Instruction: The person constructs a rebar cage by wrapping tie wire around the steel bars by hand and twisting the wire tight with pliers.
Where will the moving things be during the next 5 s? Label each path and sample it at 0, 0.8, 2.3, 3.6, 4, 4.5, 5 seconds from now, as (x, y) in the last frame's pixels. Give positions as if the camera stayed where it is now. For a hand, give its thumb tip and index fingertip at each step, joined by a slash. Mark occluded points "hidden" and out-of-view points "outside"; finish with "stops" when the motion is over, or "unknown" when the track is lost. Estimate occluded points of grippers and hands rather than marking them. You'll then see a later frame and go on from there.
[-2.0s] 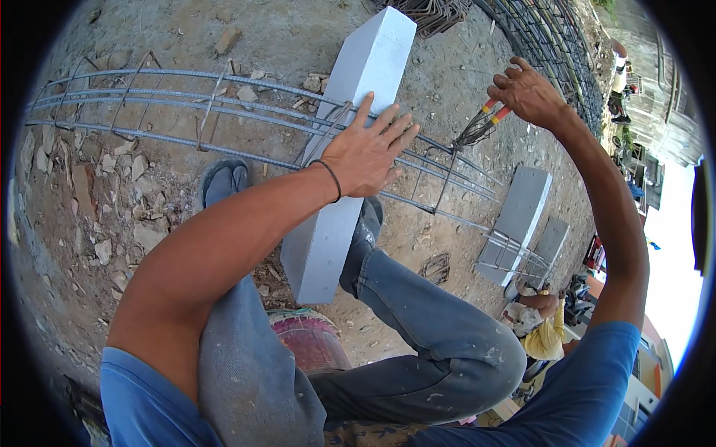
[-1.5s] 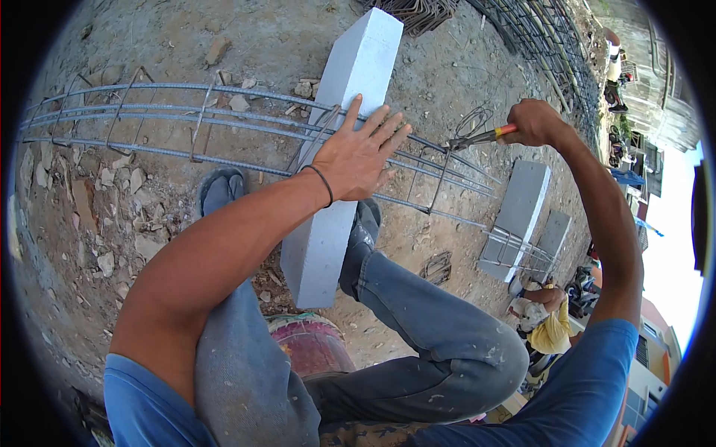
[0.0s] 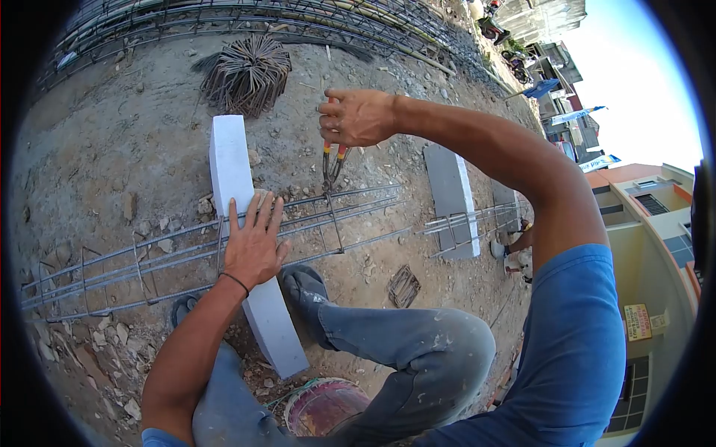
pliers with red and yellow handles: (332, 163) (340, 165) (322, 167) (342, 167) stops
bundle of thin tie wire: (333, 174) (336, 177) (334, 172) (331, 176) (322, 203) stops
right hand: (344, 146)/(335, 131) (361, 142)/(345, 131) (331, 136)/(310, 130) (364, 161)/(363, 141) (355, 158)/(379, 152) (371, 148)/(368, 149) (369, 145)/(357, 148)

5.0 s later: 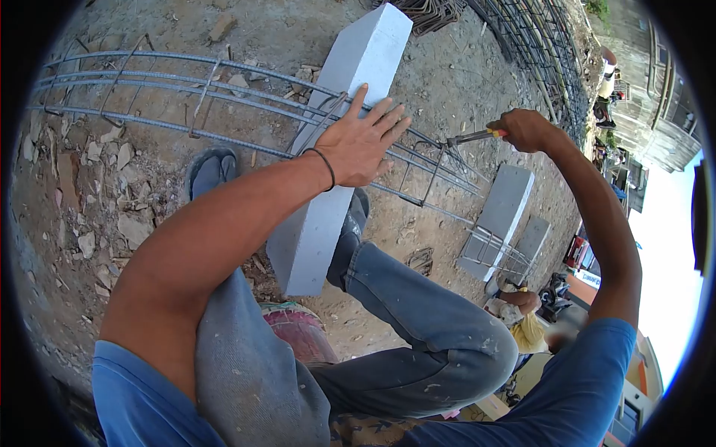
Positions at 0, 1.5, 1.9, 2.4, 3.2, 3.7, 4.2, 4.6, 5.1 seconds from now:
pliers with red and yellow handles: (475, 136) (475, 142) (474, 142) (475, 143) (473, 142) (475, 148) (544, 131) (456, 183) (475, 200)
bundle of thin tie wire: (426, 151) (426, 151) (426, 151) (426, 151) (454, 161) (457, 159) (500, 115) (402, 156) (390, 145)
right hand: (508, 137)/(494, 130) (505, 154)/(487, 135) (504, 155)/(486, 136) (504, 150)/(503, 143) (501, 147)/(503, 142) (500, 154)/(503, 152) (534, 165)/(550, 180) (469, 217)/(455, 211) (482, 246)/(448, 208)

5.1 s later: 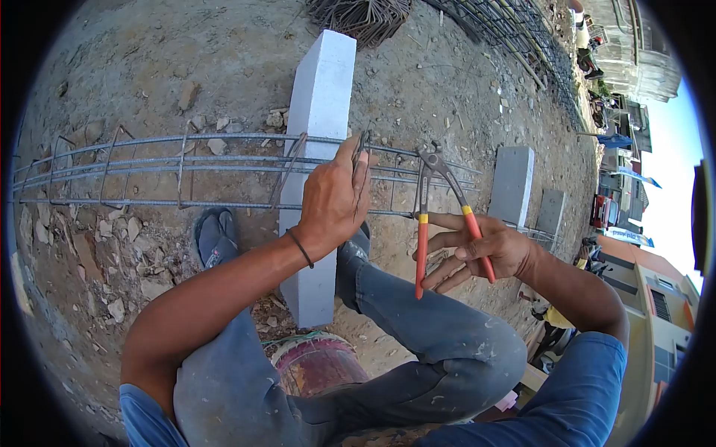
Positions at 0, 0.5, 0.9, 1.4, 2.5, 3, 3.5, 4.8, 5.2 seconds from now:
pliers with red and yellow handles: (445, 207) (464, 144) (444, 127) (441, 127) (440, 127) (444, 133) (452, 130) (455, 134) (468, 142)
bundle of thin tie wire: (360, 170) (285, 77) (292, 81) (295, 80) (295, 80) (294, 79) (277, 92) (272, 99) (269, 91)
left hand: (368, 165)/(360, 137) (284, 87)/(274, 65) (285, 94)/(273, 79) (285, 96)/(273, 82) (285, 94)/(274, 84) (284, 95)/(274, 82) (289, 93)/(279, 75) stops
right hand: (460, 253)/(422, 221) (492, 135)/(479, 122) (470, 105)/(456, 98) (464, 103)/(450, 99) (458, 102)/(455, 101) (486, 127)/(481, 119) (465, 111)/(452, 98) (460, 110)/(461, 102) (492, 142)/(498, 134)

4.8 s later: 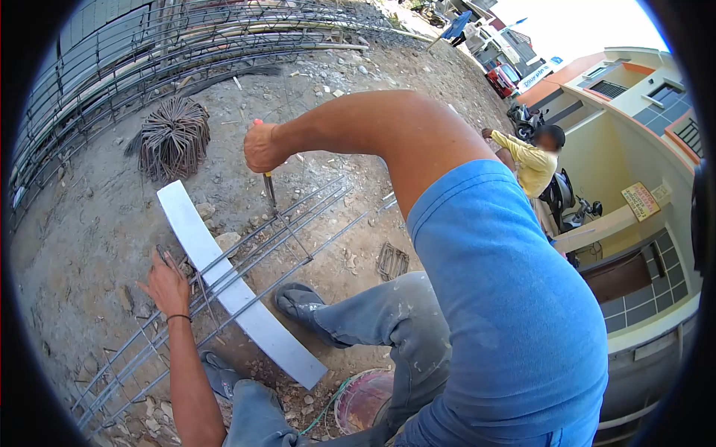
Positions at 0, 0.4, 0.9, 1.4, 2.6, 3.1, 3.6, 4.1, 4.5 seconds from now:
pliers with red and yellow handles: (270, 188) (278, 186) (307, 180) (344, 233) (359, 238) stops
bundle of thin tie wire: (170, 260) (164, 257) (169, 263) (218, 292) (360, 304) (383, 331) (356, 320) (365, 325) (376, 350)
left hand: (167, 256)/(154, 250) (167, 256)/(154, 250) (165, 255)/(151, 251) (241, 293)/(254, 259) (372, 306)/(359, 302) (376, 321)/(360, 313) (335, 325)/(330, 306) (313, 340)/(319, 328) (361, 365)/(360, 359)
right hand: (269, 161)/(266, 155) (303, 161)/(305, 149) (313, 200)/(330, 202) (354, 233)/(357, 218) (392, 266)/(379, 281) (394, 318)/(383, 316) (367, 315)/(365, 319) (409, 262)/(401, 259) (416, 279)/(410, 277)

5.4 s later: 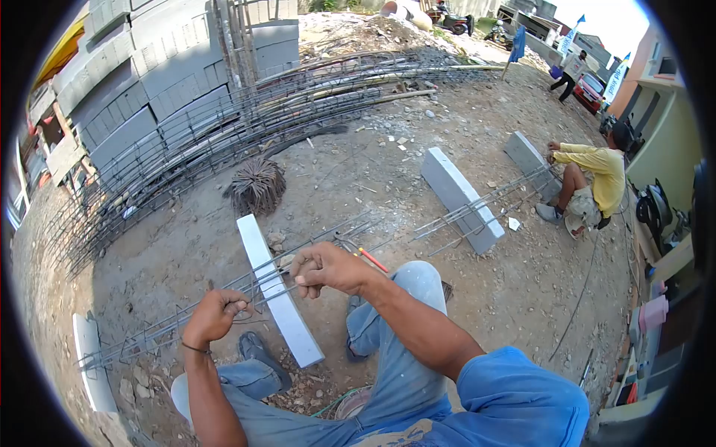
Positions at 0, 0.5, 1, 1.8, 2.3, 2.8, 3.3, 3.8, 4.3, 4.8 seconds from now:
bundle of thin tie wire: (253, 306) (255, 306) (258, 305) (280, 286) (281, 305) (300, 333) (298, 291) (308, 285) (284, 334) hidden
left hand: (242, 306)/(247, 310) (235, 311)/(240, 315) (249, 320)/(247, 319) (270, 288)/(278, 295) (276, 291)/(285, 293) (294, 312)/(300, 312) (244, 308)/(237, 305) (265, 301)/(260, 301) stops
right hand: (298, 280)/(295, 277) (290, 277)/(287, 273) (294, 275)/(290, 273) (283, 278)/(278, 269) (304, 252)/(300, 247) (283, 299)/(286, 304) (302, 250)/(300, 263) (310, 244)/(310, 254) (286, 316)/(284, 320) (303, 315)/(313, 317)

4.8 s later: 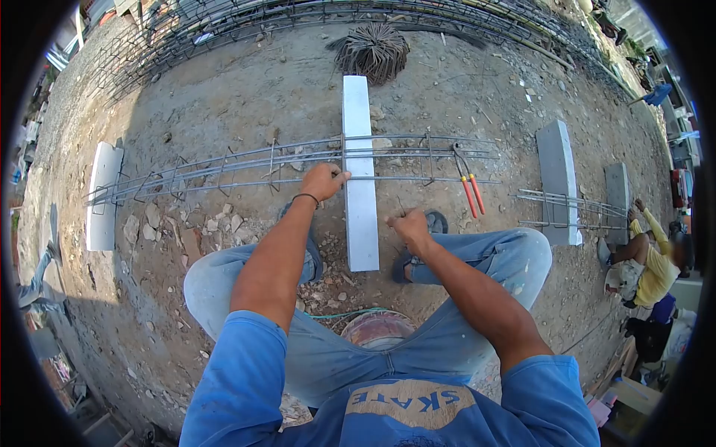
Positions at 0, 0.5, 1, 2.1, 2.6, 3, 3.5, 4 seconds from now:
long pale concrete block: (359, 173) (358, 173) (370, 164) (368, 163) (361, 170) stops
left hand: (348, 176)/(340, 176) (349, 177)/(340, 179) (347, 175)/(336, 180) (346, 177)/(337, 179) (344, 177)/(335, 180) (335, 153)/(326, 144) (331, 142)/(331, 141) (327, 142)/(326, 143)
right hand: (385, 216)/(394, 223) (345, 228)/(376, 212) (385, 222)/(411, 199) (379, 221)/(407, 201) (350, 226)/(385, 207) (357, 210)/(381, 211) (365, 205)/(377, 216) (365, 204)/(377, 214)

